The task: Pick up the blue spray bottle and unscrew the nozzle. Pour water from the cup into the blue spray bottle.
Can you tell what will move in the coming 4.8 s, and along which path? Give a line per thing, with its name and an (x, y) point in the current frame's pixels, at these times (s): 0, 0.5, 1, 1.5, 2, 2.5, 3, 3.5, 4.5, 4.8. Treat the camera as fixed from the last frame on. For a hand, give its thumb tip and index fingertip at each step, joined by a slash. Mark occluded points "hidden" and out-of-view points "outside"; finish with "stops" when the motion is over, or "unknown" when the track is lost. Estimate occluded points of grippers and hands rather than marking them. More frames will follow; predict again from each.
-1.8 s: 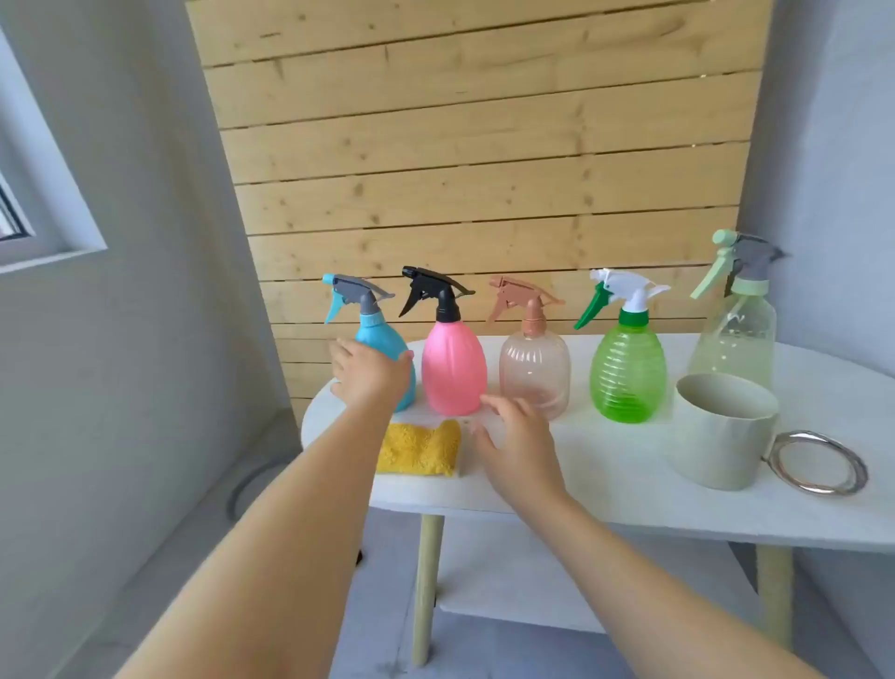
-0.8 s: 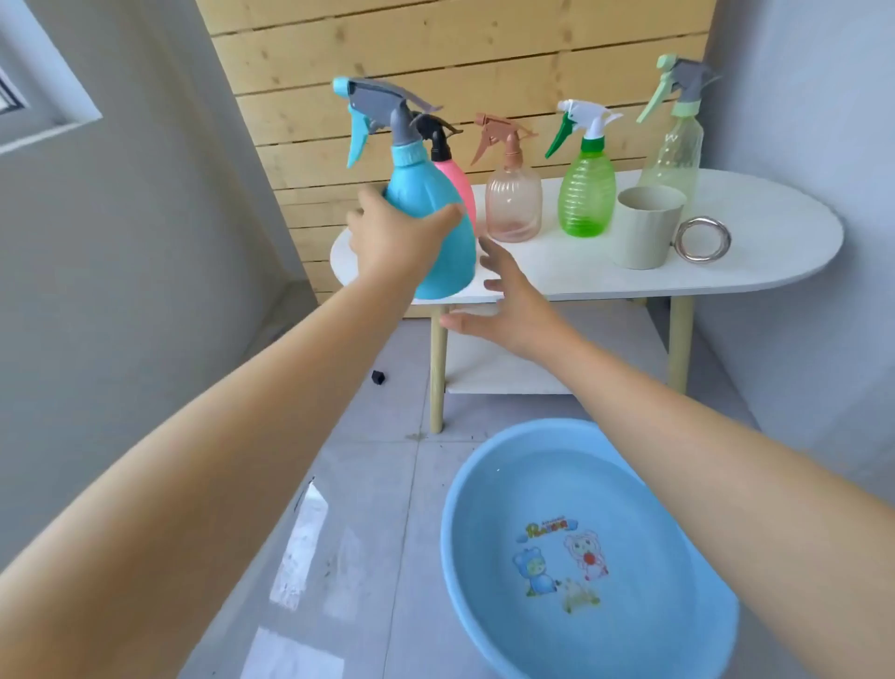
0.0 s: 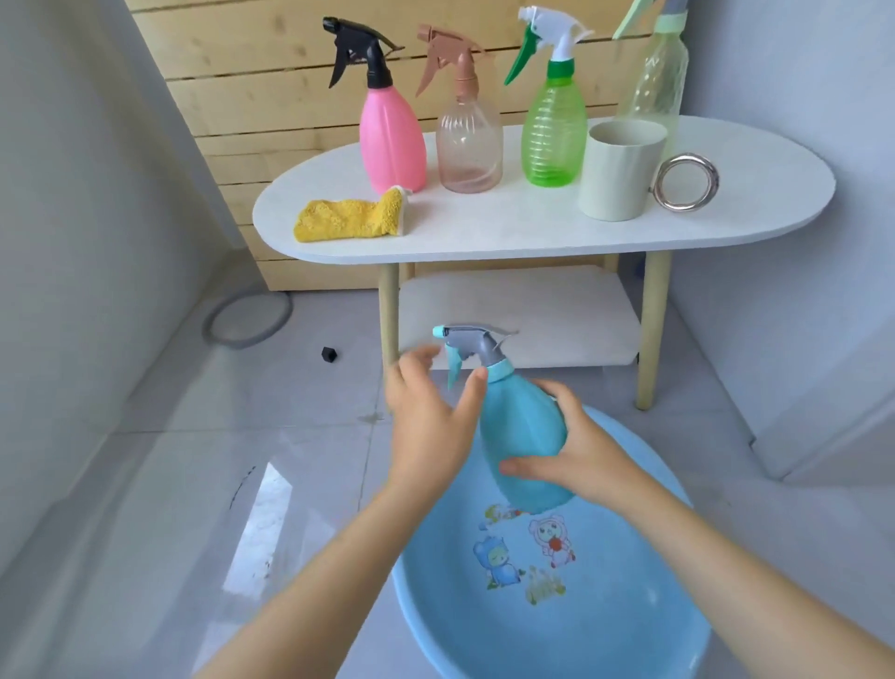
blue spray bottle body: (524, 437) (539, 462) (565, 489) (576, 475) (584, 439) (611, 465) (596, 375) (589, 273) (596, 269) (579, 253)
grey and blue spray nozzle: (471, 344) (469, 433) (477, 426) (491, 417) (474, 395) (417, 393) (436, 356) (471, 233) (473, 217) (473, 217)
left hand: (481, 364)/(440, 346) (480, 396)/(472, 417) (518, 421)/(471, 437) (517, 448)/(508, 399) (491, 378)/(470, 382) (428, 373)/(410, 392) (432, 318)/(426, 358) (474, 182)/(453, 223) (609, 270)/(595, 220) (625, 265)/(557, 199)
right hand: (497, 465)/(523, 383) (535, 502)/(525, 410) (548, 532)/(538, 425) (554, 518)/(554, 416) (562, 487)/(574, 388) (578, 482)/(604, 412) (563, 390)/(612, 320) (556, 276)/(607, 207) (617, 238)/(618, 212) (641, 209)/(621, 211)

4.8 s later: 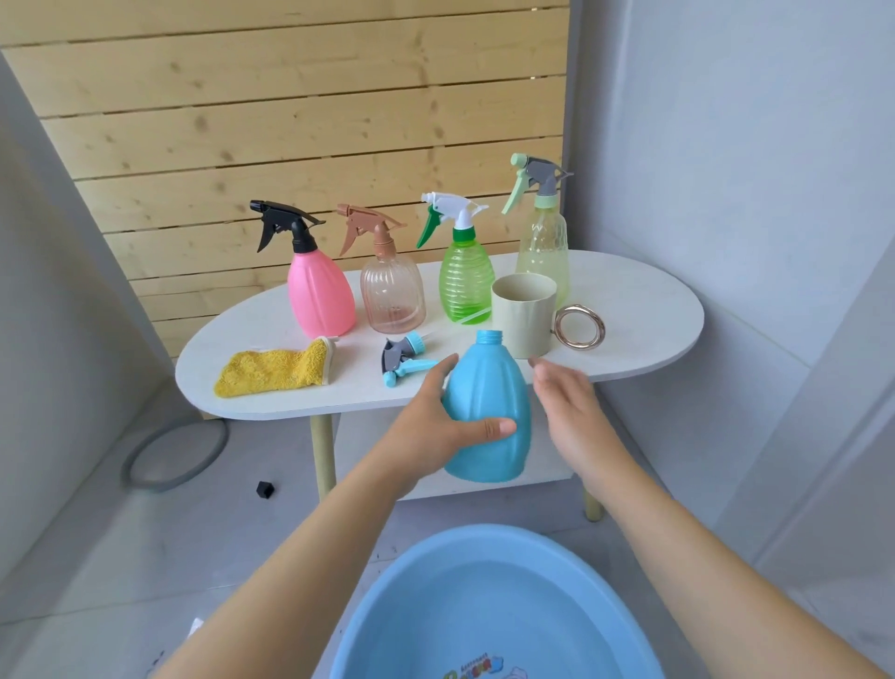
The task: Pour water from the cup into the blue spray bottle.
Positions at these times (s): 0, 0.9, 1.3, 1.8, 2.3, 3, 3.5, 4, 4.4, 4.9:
blue spray bottle body: (487, 409) (468, 417) (428, 550) outside outside outside outside outside outside outside
cream cup with metal ring handle: (523, 315) (524, 346) (511, 501) outside outside outside (513, 662) (498, 612) (484, 614) (479, 620)
left hand: (524, 427)/(466, 352) (508, 429)/(442, 376) (472, 584)/(400, 501) outside/(397, 624) outside/(401, 661) outside/(409, 674) outside/(402, 671) outside/(430, 646) outside/(454, 657) outside/(455, 659)
right hand: (536, 366)/(523, 361) (570, 304)/(594, 355) (536, 443)/(583, 496) (517, 631)/(572, 656) (507, 671)/outside outside (527, 657)/outside (519, 622)/(573, 658) (506, 627)/(566, 666) (497, 638)/(558, 675)

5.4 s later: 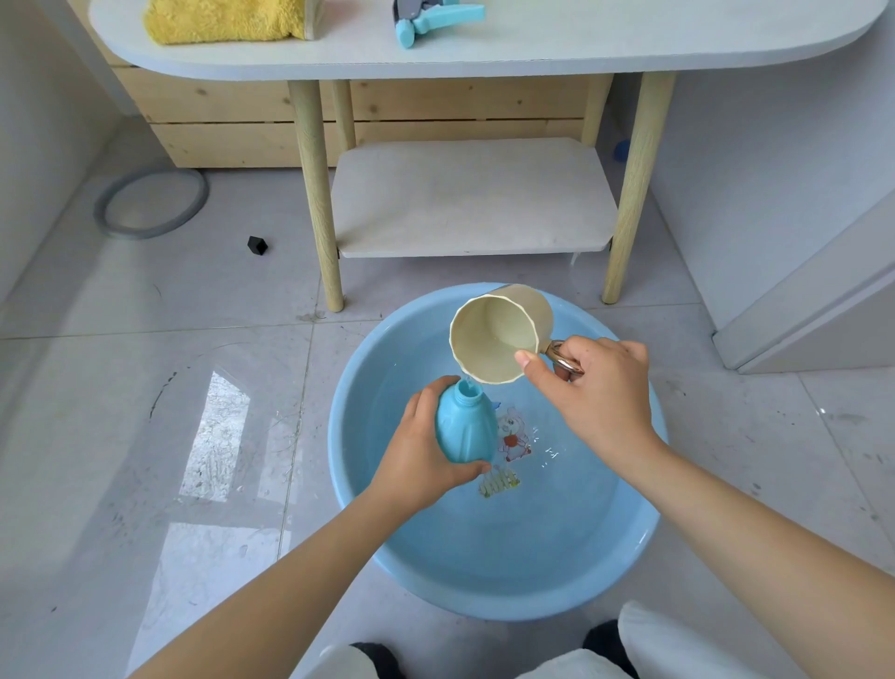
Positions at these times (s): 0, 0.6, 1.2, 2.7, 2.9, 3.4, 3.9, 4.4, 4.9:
blue spray bottle body: (466, 424) (466, 424) (465, 423) (464, 426) (464, 426) (463, 427) (463, 427) (459, 427) (444, 432)
cream cup with metal ring handle: (499, 333) (501, 326) (501, 323) (491, 322) (487, 322) (482, 323) (481, 323) (518, 331) (543, 383)
left hand: (494, 467)/(464, 379) (492, 466)/(462, 378) (493, 465)/(461, 378) (491, 468)/(460, 382) (491, 466)/(458, 381) (490, 469)/(457, 381) (491, 468)/(455, 381) (492, 466)/(451, 380) (477, 463)/(435, 390)
right hand: (520, 353)/(575, 385) (522, 345)/(570, 378) (520, 345)/(570, 374) (509, 353)/(563, 369) (507, 353)/(563, 369) (506, 356)/(560, 372) (505, 357)/(559, 372) (525, 351)/(574, 382) (550, 424)/(588, 423)

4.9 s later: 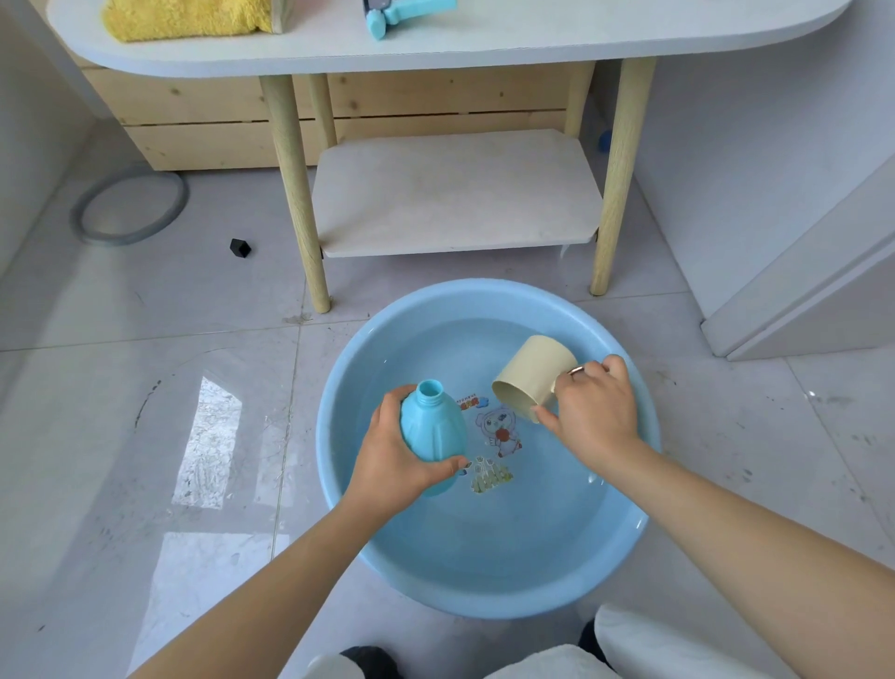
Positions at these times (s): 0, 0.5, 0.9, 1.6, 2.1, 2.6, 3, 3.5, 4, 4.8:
cream cup with metal ring handle: (533, 378) (510, 402) (508, 369) (474, 330) (470, 327) (465, 315) (461, 313) (456, 309) (453, 310) (534, 372)
left hand: (467, 461)/(422, 390) (477, 461)/(427, 389) (476, 459)/(429, 388) (481, 463)/(443, 389) (483, 461)/(443, 385) (480, 458)/(440, 383) (478, 457)/(440, 383) (477, 458)/(438, 383) (478, 457)/(439, 383) (472, 461)/(426, 392)
right hand: (541, 418)/(578, 417) (518, 393)/(565, 419) (532, 367)/(579, 392) (499, 352)/(549, 372) (498, 353)/(546, 366) (492, 347)/(543, 358) (492, 343)/(544, 357) (489, 341)/(540, 354) (485, 346)/(537, 355) (533, 384)/(558, 387)

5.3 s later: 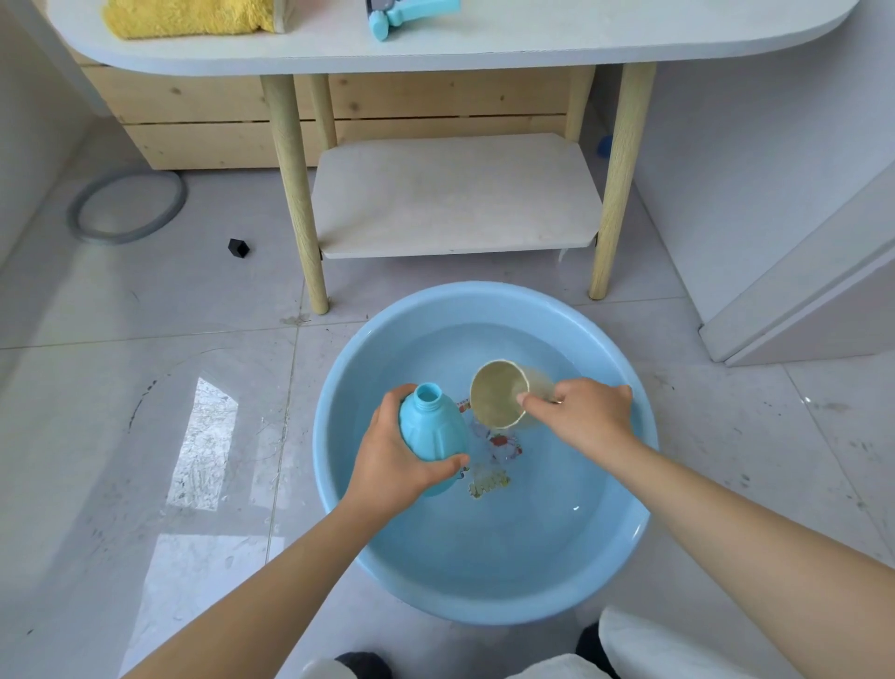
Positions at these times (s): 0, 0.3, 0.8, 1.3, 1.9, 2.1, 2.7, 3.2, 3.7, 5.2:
cream cup with metal ring handle: (508, 395) (502, 366) (478, 344) (474, 334) (474, 324) (472, 323) (468, 321) (460, 324) (455, 326) (510, 381)
left hand: (468, 460)/(423, 391) (474, 463)/(431, 392) (481, 471)/(441, 394) (480, 469)/(440, 393) (480, 469)/(440, 393) (480, 468)/(440, 393) (477, 467)/(438, 394) (477, 468)/(436, 393) (477, 466)/(435, 392) (470, 464)/(429, 397)
right hand: (520, 386)/(563, 413) (527, 369)/(582, 393) (496, 364)/(549, 396) (501, 360)/(549, 384) (500, 353)/(550, 376) (499, 353)/(549, 375) (494, 356)/(549, 373) (490, 357)/(543, 372) (486, 359)/(541, 371) (535, 379)/(580, 403)

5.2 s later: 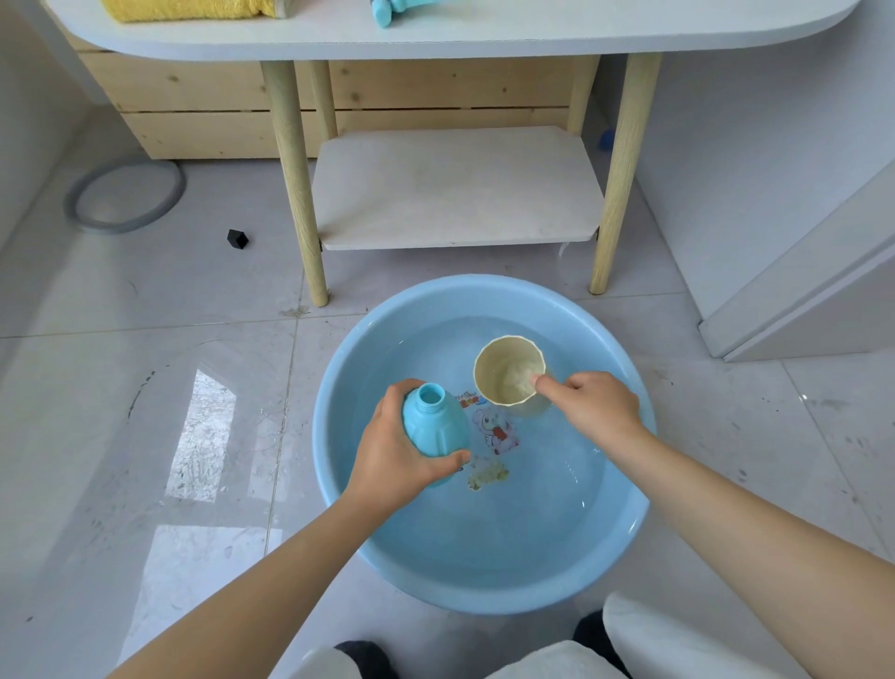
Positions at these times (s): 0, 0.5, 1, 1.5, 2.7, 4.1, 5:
cream cup with metal ring handle: (510, 374) (484, 336) (467, 332) (463, 322) (451, 317) (526, 389) (479, 333)
right hand: (535, 372)/(579, 396) (507, 352)/(563, 383) (491, 359)/(545, 378) (489, 354)/(543, 369) (482, 351)/(537, 365) (539, 428)/(567, 427) (499, 350)/(559, 380)

